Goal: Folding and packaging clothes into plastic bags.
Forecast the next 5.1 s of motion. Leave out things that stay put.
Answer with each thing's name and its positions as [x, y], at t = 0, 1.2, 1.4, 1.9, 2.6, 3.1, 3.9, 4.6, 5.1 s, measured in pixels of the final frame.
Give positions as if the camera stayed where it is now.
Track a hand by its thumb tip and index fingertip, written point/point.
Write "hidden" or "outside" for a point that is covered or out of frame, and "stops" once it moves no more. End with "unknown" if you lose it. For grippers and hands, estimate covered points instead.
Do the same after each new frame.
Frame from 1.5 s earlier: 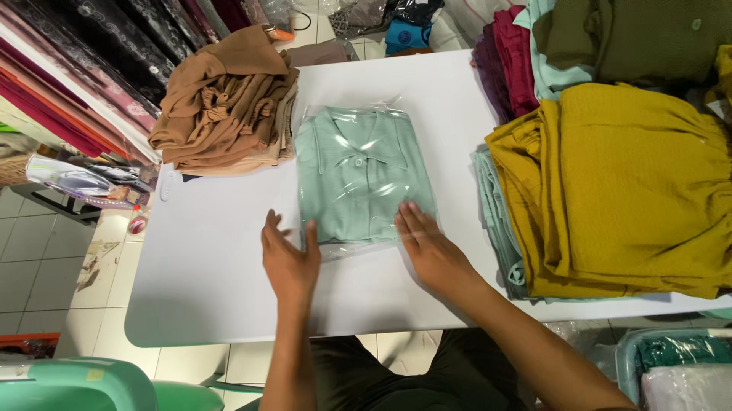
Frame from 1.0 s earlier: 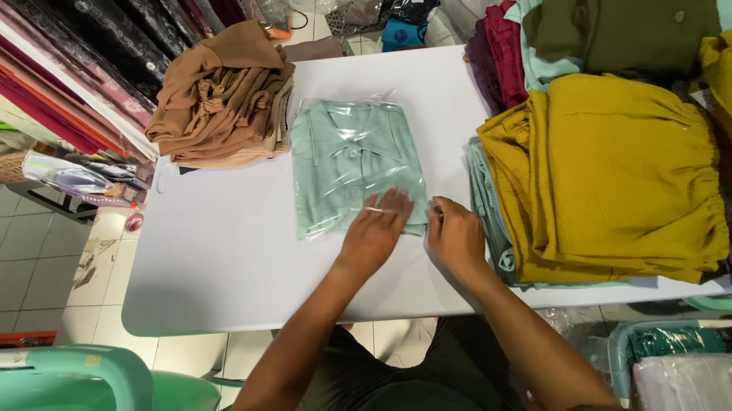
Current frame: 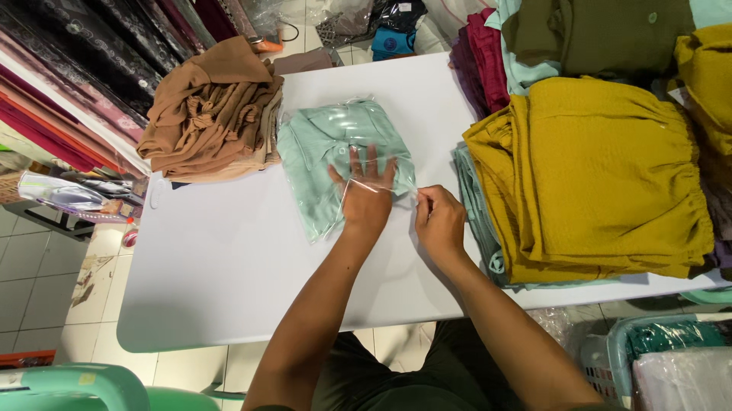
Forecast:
mint green folded outfit in clear plastic bag: [344, 164] [350, 148] [349, 147] [353, 139] [351, 157] [354, 155] [353, 156] [354, 159] [357, 153]
left hand: [386, 190]/[393, 168] [385, 210]/[377, 165] [368, 210]/[357, 160] [357, 195]/[345, 145] [300, 181]/[292, 192] [300, 191]/[306, 204] [318, 210]/[305, 207] [323, 216]/[300, 187] [306, 188]/[304, 201]
right hand: [423, 200]/[420, 201] [423, 195]/[424, 183] [423, 198]/[419, 186] [418, 199]/[414, 187] [417, 176]/[397, 152] [289, 163]/[288, 142] [293, 143]/[293, 115] [398, 166]/[403, 158] [408, 169]/[430, 141]

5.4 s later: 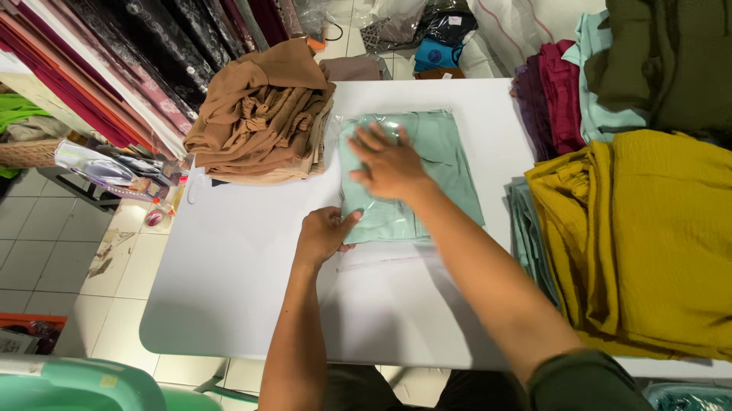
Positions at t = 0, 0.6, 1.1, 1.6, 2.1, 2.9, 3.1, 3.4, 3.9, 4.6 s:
mint green folded outfit in clear plastic bag: [407, 177] [400, 180] [402, 182] [407, 176] [403, 162] [394, 181] stops
left hand: [356, 221]/[345, 225] [354, 227]/[341, 229] [324, 210]/[319, 220] [271, 200]/[276, 209] [306, 197]/[344, 208] [355, 219]/[330, 196] [350, 237]/[330, 214] [335, 255]/[333, 259] [337, 262]/[336, 261] [335, 256]/[337, 255]
right hand: [351, 175]/[349, 147] [410, 129]/[427, 109] [419, 142]/[430, 125] [345, 193]/[348, 196] [460, 137]/[462, 125] [451, 193]/[463, 185] [451, 207]/[468, 196] [461, 227]/[468, 209] [431, 253]/[433, 255] [372, 267]/[377, 233]

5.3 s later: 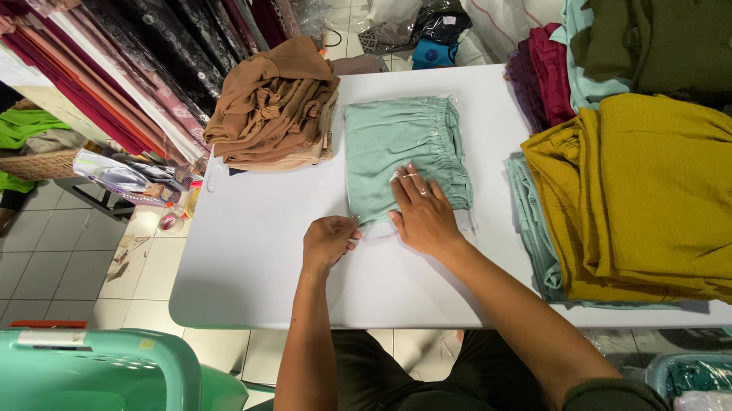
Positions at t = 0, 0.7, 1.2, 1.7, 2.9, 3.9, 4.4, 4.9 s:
left hand: [356, 226]/[357, 231] [349, 227]/[353, 232] [348, 229]/[350, 232] [348, 231]/[348, 232] [348, 244]/[351, 244] stops
right hand: [392, 221]/[394, 187] [387, 203]/[378, 169] [396, 237]/[398, 239] [355, 238]/[359, 242] [394, 228]/[397, 231] [445, 227]/[457, 236] [462, 206]/[467, 211] [496, 228]/[503, 235]

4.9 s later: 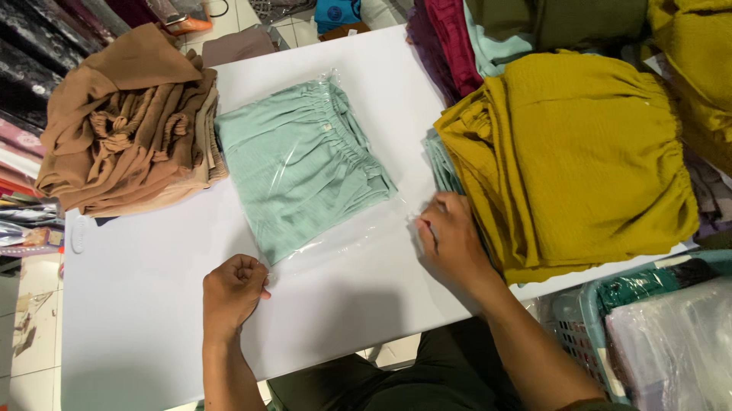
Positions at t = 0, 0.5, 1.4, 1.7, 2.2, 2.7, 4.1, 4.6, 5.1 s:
mint green folded outfit in clear plastic bag: [302, 167] [301, 166] [283, 165] [285, 165] [300, 181] [297, 181] [304, 180] [312, 183] [312, 182]
left hand: [262, 276]/[266, 280] [258, 278]/[266, 280] [246, 274]/[250, 272] [245, 281]/[249, 276] [227, 302]/[233, 294] [236, 300]/[241, 294] [237, 257]/[248, 261] [251, 262]/[252, 266] [260, 260]/[260, 254]
right hand: [421, 226]/[430, 232] [430, 228]/[429, 236] [584, 321]/[577, 287] [561, 331]/[559, 343] [410, 228]/[385, 224] [394, 241]/[387, 251] [398, 197]/[396, 199] [398, 211]/[410, 200] [402, 205]/[405, 209]

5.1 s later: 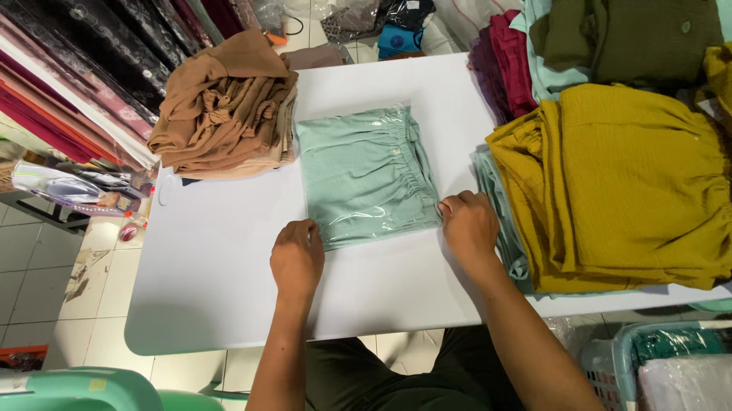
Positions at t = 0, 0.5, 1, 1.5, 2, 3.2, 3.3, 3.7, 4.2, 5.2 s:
mint green folded outfit in clear plastic bag: [366, 177] [365, 174] [360, 176] [360, 176] [360, 176] [378, 172] [379, 171] [352, 160] [363, 196] [359, 214]
left hand: [313, 235]/[312, 231] [325, 231]/[311, 230] [354, 153]/[342, 130] [352, 149]/[343, 132] [354, 149]/[343, 133] [254, 167]/[269, 181] [262, 166]/[275, 180] [285, 161]/[308, 184] [314, 174]/[287, 177] [322, 204]/[303, 182]
right hand: [445, 209]/[448, 213] [432, 219]/[443, 213] [372, 157]/[377, 123] [366, 142]/[372, 119] [365, 146]/[372, 122] [322, 182]/[327, 187] [334, 174]/[338, 180] [374, 107]/[370, 121] [403, 168]/[431, 144] [359, 199]/[393, 189]

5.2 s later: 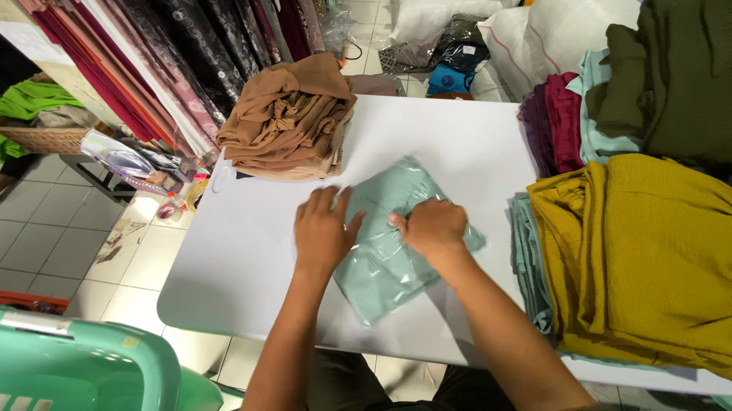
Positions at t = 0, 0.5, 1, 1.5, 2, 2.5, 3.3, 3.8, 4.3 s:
mint green folded outfit in clear plastic bag: [397, 237] [389, 238] [366, 257] [169, 318] outside outside outside hidden hidden
left hand: [362, 222]/[349, 198] [335, 233]/[321, 243] [309, 245]/[302, 261] [120, 310]/[122, 344] outside outside [52, 404]/[23, 382] [379, 291]/[372, 264] [515, 294]/[519, 288]
right hand: [398, 223]/[430, 220] [429, 214]/[453, 221] [419, 235]/[430, 233] [247, 236]/[263, 229] outside/[13, 368] outside [11, 410]/outside [369, 273]/[367, 251] [540, 330]/[539, 296]

